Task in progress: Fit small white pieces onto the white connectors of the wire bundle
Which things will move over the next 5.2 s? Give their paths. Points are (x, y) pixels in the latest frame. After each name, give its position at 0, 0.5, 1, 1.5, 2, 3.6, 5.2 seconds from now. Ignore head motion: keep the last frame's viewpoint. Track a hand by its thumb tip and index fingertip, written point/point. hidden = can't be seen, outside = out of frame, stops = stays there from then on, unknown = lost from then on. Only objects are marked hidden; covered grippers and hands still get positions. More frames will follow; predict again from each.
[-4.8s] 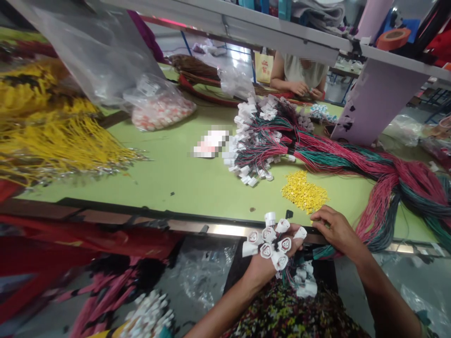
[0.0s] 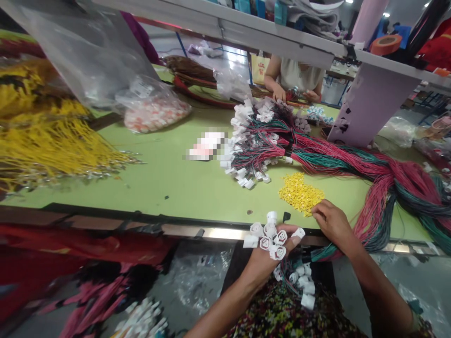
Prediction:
wire bundle with white connectors: (272, 240) (272, 240) (274, 241) (275, 243) (274, 243) (273, 248) (275, 249)
right hand: (315, 214)/(312, 216) (318, 218)/(313, 218) (309, 226)/(306, 227) (308, 226)/(304, 230) (305, 226)/(305, 227) (309, 234)/(302, 235) (303, 237)/(301, 231)

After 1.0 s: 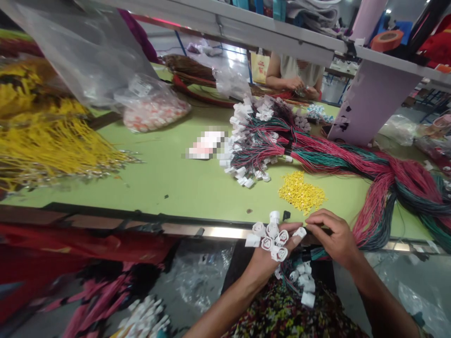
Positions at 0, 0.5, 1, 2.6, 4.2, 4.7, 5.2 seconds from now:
wire bundle with white connectors: (274, 240) (275, 242) (274, 241) (273, 247) (275, 248) (271, 243) (285, 250)
right hand: (309, 225)/(306, 226) (308, 225)/(304, 229) (305, 224)/(305, 225) (309, 233)/(302, 234) (303, 236)/(301, 229) (323, 273)/(318, 278) (298, 249)/(293, 240)

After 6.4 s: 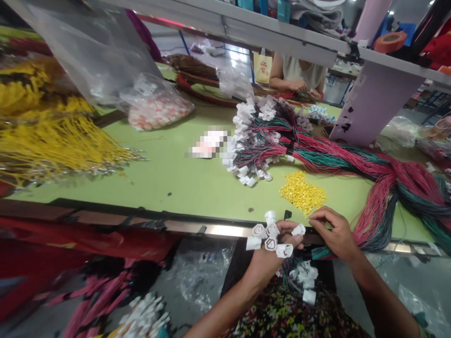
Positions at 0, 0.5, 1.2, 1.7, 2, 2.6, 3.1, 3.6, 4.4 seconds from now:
wire bundle with white connectors: (273, 238) (271, 237) (271, 239) (270, 243) (270, 245) (274, 248) (270, 236) (279, 248) (269, 240)
small yellow insert: (309, 219) (303, 225) (304, 224) (303, 229) (303, 230) hidden hidden hidden hidden
left hand: (304, 235)/(299, 231) (303, 233)/(297, 229) (301, 237)/(298, 229) (299, 241)/(296, 231) (301, 239)/(298, 233) (305, 240)/(302, 237) (297, 226)/(295, 220) (303, 249)/(303, 230) (297, 240)/(297, 231)
right hand: (310, 220)/(308, 223) (305, 227)/(305, 230) (309, 226)/(304, 226) (307, 234)/(301, 234) (306, 235)/(301, 235) (303, 235)/(306, 231) (319, 276)/(315, 281) (305, 245)/(302, 237) (309, 217)/(303, 220)

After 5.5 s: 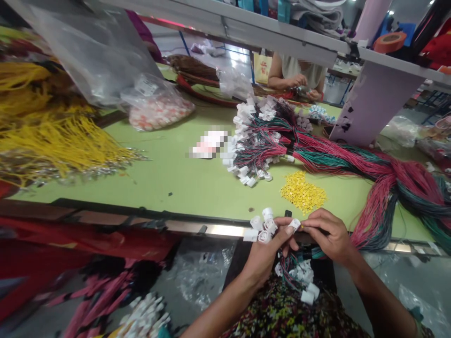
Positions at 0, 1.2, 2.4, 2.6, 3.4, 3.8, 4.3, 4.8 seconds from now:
wire bundle with white connectors: (269, 233) (273, 246) (273, 240) (276, 241) (281, 238) (271, 232) (264, 230) (264, 232)
left hand: (294, 224)/(294, 223) (300, 239)/(301, 231) (301, 234)/(303, 224) (300, 231)/(302, 222) (307, 243)/(307, 235) (296, 231)/(292, 223) (286, 225)/(283, 219) (288, 227)/(284, 220)
right hand: (308, 227)/(300, 225) (312, 235)/(301, 233) (318, 249)/(315, 247) (318, 279)/(317, 277) (316, 237)/(311, 235) (308, 219)/(305, 223) (300, 216)/(296, 220) (298, 217)/(294, 221)

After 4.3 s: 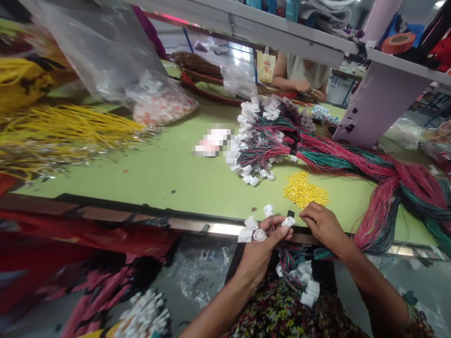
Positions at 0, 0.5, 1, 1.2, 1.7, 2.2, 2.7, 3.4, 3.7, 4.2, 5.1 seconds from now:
wire bundle with white connectors: (266, 231) (267, 232) (272, 236) (272, 237) (273, 238) (275, 240) (275, 239) (286, 243) (277, 238) (273, 236) (276, 243)
left hand: (289, 226)/(285, 220) (291, 228)/(287, 221) (298, 235)/(290, 230) (299, 235)/(293, 225) (300, 236)/(297, 230) (301, 234)/(300, 230) (295, 230)/(299, 228) (314, 248)/(314, 238) (302, 234)/(300, 229) (298, 231)/(295, 226) (300, 235)/(300, 228)
right hand: (302, 217)/(298, 220) (300, 218)/(296, 222) (307, 230)/(300, 231) (308, 231)/(301, 232) (305, 230)/(302, 229) (303, 229)/(302, 227) (322, 279)/(316, 279) (318, 244)/(307, 237) (321, 215)/(314, 214) (310, 217)/(306, 217) (310, 231)/(303, 233)

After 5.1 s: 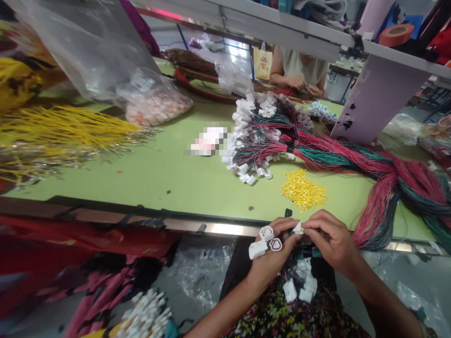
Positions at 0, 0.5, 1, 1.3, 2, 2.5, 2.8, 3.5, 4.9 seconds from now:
wire bundle with white connectors: (273, 241) (276, 244) (270, 232) (285, 241) (269, 236) (265, 232) (267, 233) (270, 242) (282, 240)
left hand: (298, 234)/(298, 226) (307, 235)/(306, 231) (295, 221)/(295, 215) (303, 234)/(305, 220) (296, 238)/(295, 226) (293, 230)/(292, 223) (295, 232)/(293, 223) (297, 236)/(298, 227) (298, 222)/(307, 225)
right hand: (308, 229)/(300, 231) (306, 230)/(303, 227) (325, 266)/(323, 268) (302, 255)/(301, 238) (307, 214)/(300, 214) (310, 213)/(306, 216) (306, 216)/(301, 219) (307, 231)/(299, 233) (317, 275)/(315, 269)

